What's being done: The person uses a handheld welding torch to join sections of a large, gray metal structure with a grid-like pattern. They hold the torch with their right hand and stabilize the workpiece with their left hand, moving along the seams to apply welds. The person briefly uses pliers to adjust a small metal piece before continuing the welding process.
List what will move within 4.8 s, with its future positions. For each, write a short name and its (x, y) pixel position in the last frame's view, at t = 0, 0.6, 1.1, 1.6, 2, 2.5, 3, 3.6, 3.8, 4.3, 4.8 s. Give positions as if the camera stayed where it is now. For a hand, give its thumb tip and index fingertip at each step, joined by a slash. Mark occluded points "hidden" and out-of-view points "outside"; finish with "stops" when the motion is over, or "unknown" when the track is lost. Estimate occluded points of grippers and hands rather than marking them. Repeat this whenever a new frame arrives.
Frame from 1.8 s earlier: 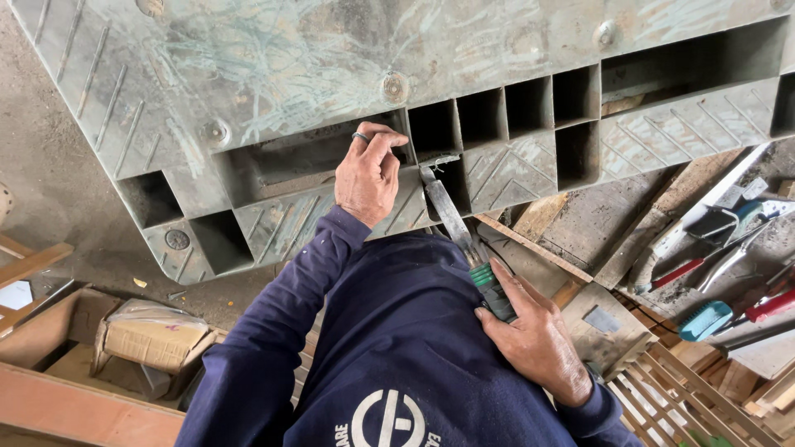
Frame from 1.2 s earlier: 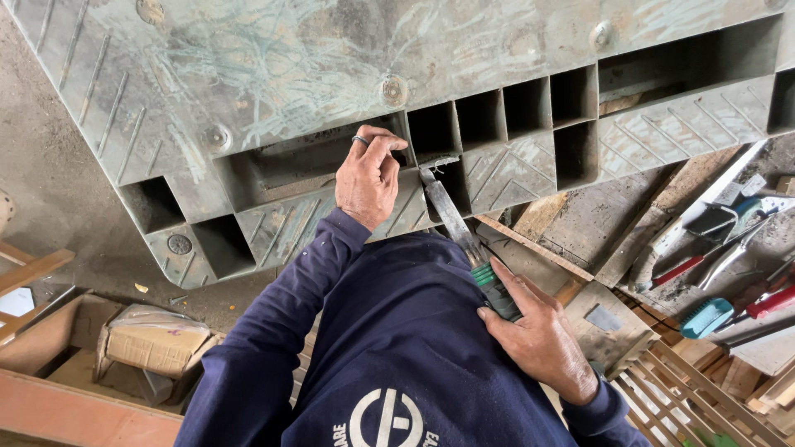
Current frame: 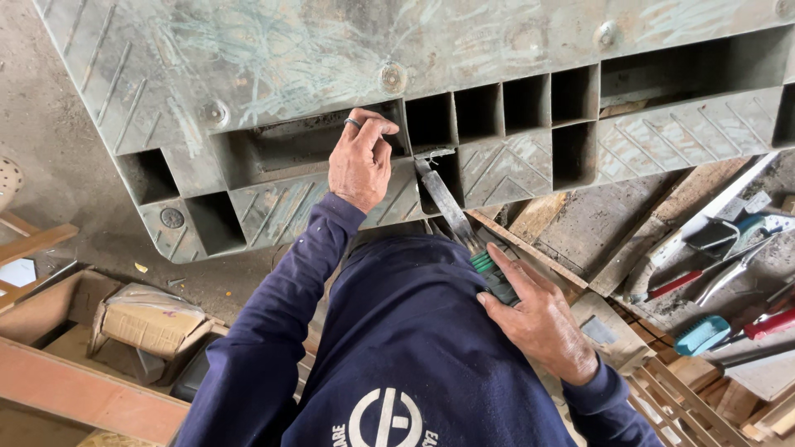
green-handled soldering iron: (473, 248) (469, 249) (489, 259) (478, 251) (481, 249) (618, 277) (742, 325) (741, 301) (729, 299) (724, 292) (657, 260)
left hand: (380, 141)/(391, 132) (378, 132)/(390, 122) (381, 134)/(393, 123) (378, 135)/(392, 119) (377, 131)/(392, 116) (639, 330)/(622, 303) (715, 356)/(700, 333) (742, 338)/(708, 321) (723, 332)/(699, 313) (710, 322)/(693, 293) (635, 277)/(632, 259)
right hand: (480, 298)/(491, 239) (471, 299)/(485, 248) (515, 298)/(496, 267) (514, 276)/(477, 262) (512, 276)/(484, 258) (629, 330)/(614, 287) (753, 355)/(754, 338) outside outside outside outside

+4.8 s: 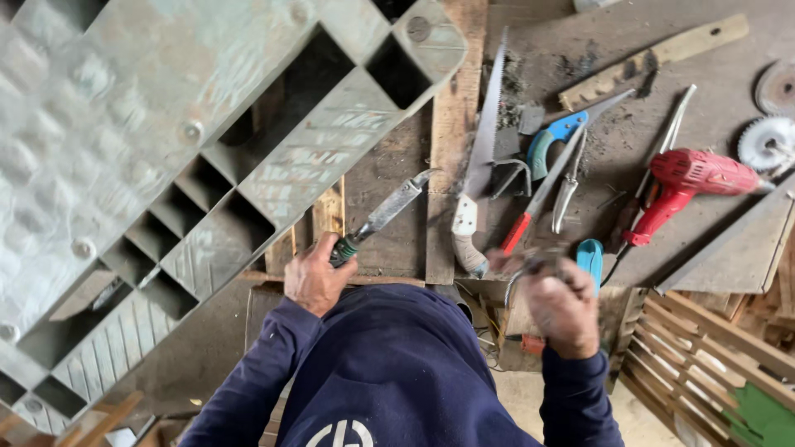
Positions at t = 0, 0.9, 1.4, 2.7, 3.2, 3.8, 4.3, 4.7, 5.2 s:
green-handled soldering iron: (364, 231) (285, 260) (289, 259) (307, 217) (309, 219) (292, 215) (271, 254) (278, 258) (281, 257)
metal pliers: (528, 267) (258, 274) (282, 257) (284, 271) (272, 281) (216, 291) (158, 259) (171, 247) (147, 249)
left hand: (353, 255)/(338, 246) (270, 282)/(254, 267) (274, 283)/(254, 263) (330, 250)/(328, 249) (332, 254)/(326, 245) (299, 243)/(289, 242) (257, 276)/(245, 258) stops
right hand: (543, 284)/(526, 267) (417, 252)/(425, 275) (425, 237)/(448, 262) (401, 273)/(396, 266) (384, 275)/(379, 251) (395, 272)/(388, 283) (405, 234)/(409, 264) (404, 223)/(409, 254) (399, 222)/(412, 257)

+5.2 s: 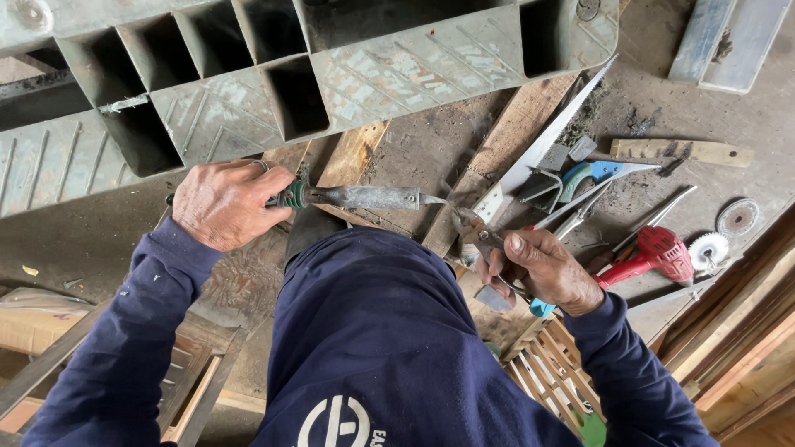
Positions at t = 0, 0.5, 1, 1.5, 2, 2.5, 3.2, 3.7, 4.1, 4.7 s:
green-handled soldering iron: (320, 195) (320, 196) (312, 186) (315, 190) (316, 190) (316, 191) (315, 192) (512, 236) (555, 258) (498, 221)
metal pliers: (484, 241) (482, 242) (483, 236) (484, 242) (485, 243) (483, 242) (490, 251) (603, 255) (600, 240) (600, 240)
left hand: (286, 204)/(282, 182) (289, 203)/(280, 185) (282, 199)/(274, 174) (285, 200)/(277, 177) (284, 199)/(277, 177) (285, 197)/(278, 179) (284, 205)/(277, 185) (499, 266)/(486, 248) (548, 295)/(533, 280) (465, 305)/(467, 226)
right hand: (517, 238)/(496, 273) (507, 238)/(517, 276) (500, 248)/(481, 274) (506, 251)/(487, 275) (510, 248)/(491, 278) (508, 249)/(491, 279) (516, 272)/(489, 281) (593, 264)/(584, 265) (606, 280)/(614, 274) (492, 265)/(477, 233)

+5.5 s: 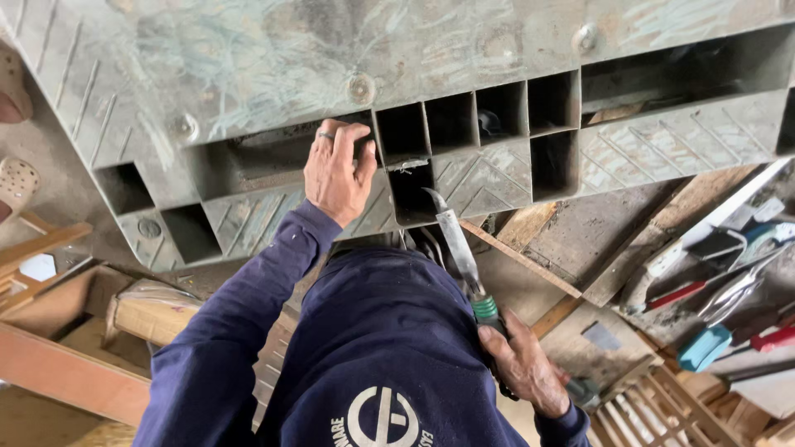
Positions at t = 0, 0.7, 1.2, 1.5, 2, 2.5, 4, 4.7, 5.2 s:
green-handled soldering iron: (478, 294) (525, 277) (517, 272) (502, 272) (524, 311) (526, 289) (519, 281) (519, 274) (512, 271)
left hand: (373, 145)/(366, 132) (373, 141)/(351, 169) (367, 135)/(348, 168) (356, 145)/(339, 155) (484, 178)/(485, 163) (516, 165)/(517, 153) (515, 166)/(521, 154) (508, 157)/(523, 144) (508, 157)/(520, 144)
right hand: (482, 328)/(486, 311) (534, 311)/(510, 288) (531, 304)/(501, 284) (516, 305)/(487, 284) (536, 351)/(500, 340) (536, 318)/(502, 326) (533, 299)/(481, 291) (529, 291)/(485, 284) (522, 291)/(477, 287)

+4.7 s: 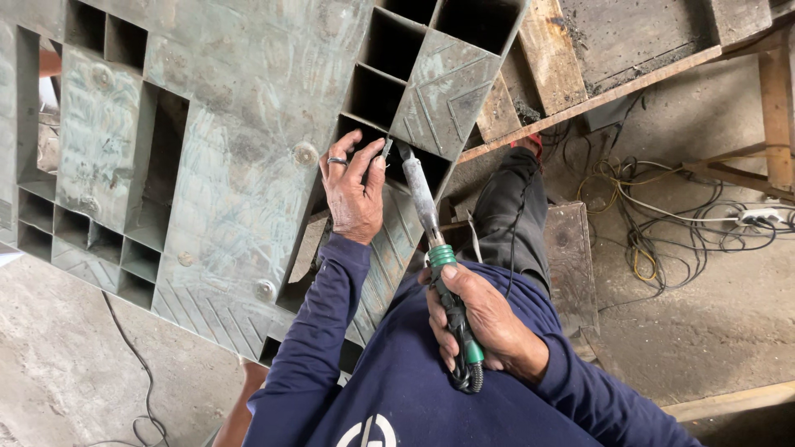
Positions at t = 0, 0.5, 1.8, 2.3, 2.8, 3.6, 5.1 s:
green-handled soldering iron: (440, 252) (435, 253) (436, 254) (439, 258) (432, 261) (426, 264) (487, 238)
left hand: (382, 160)/(381, 141) (381, 161)/(380, 143) (381, 165)/(378, 146) (382, 167)/(380, 150) (378, 168)/(373, 159) (379, 168)/(373, 166) (390, 177)/(373, 163)
right hand: (450, 264)/(422, 280) (446, 267)/(420, 286) (447, 267)/(422, 286) (445, 271)/(425, 290) (438, 277)/(419, 292) (431, 277)/(412, 292) (493, 276)/(508, 240)

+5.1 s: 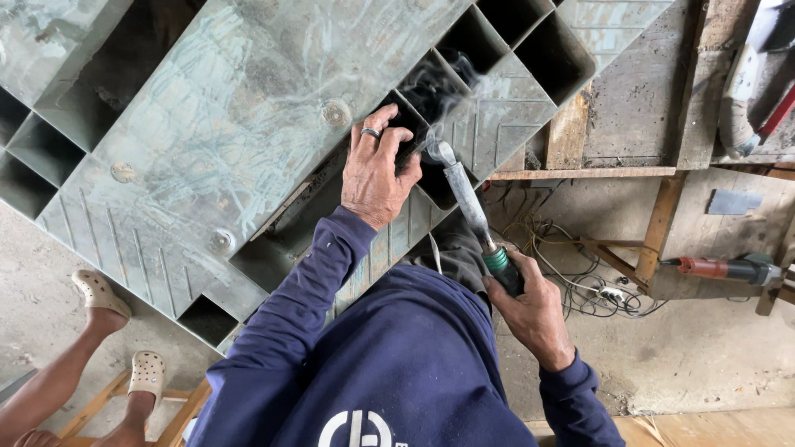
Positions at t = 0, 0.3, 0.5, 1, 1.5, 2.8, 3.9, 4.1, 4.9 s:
green-handled soldering iron: (488, 246) (489, 244) (488, 244) (476, 272) (469, 262) (465, 253) (461, 256) (462, 255) (471, 273)
left hand: (416, 159)/(405, 139) (416, 159)/(406, 137) (415, 158)/(404, 139) (407, 137)/(409, 131) (409, 132)/(410, 127) (418, 144)/(417, 137) (408, 136)/(405, 132) (436, 199)/(432, 197) (512, 232)/(519, 214)
right hand: (487, 283)/(507, 252) (486, 279)/(508, 248) (483, 278)/(508, 247) (481, 307)/(472, 300) (487, 280)/(446, 286) (467, 269)/(441, 283) (457, 293)/(442, 291) (459, 293)/(444, 294) (467, 300)/(448, 301)

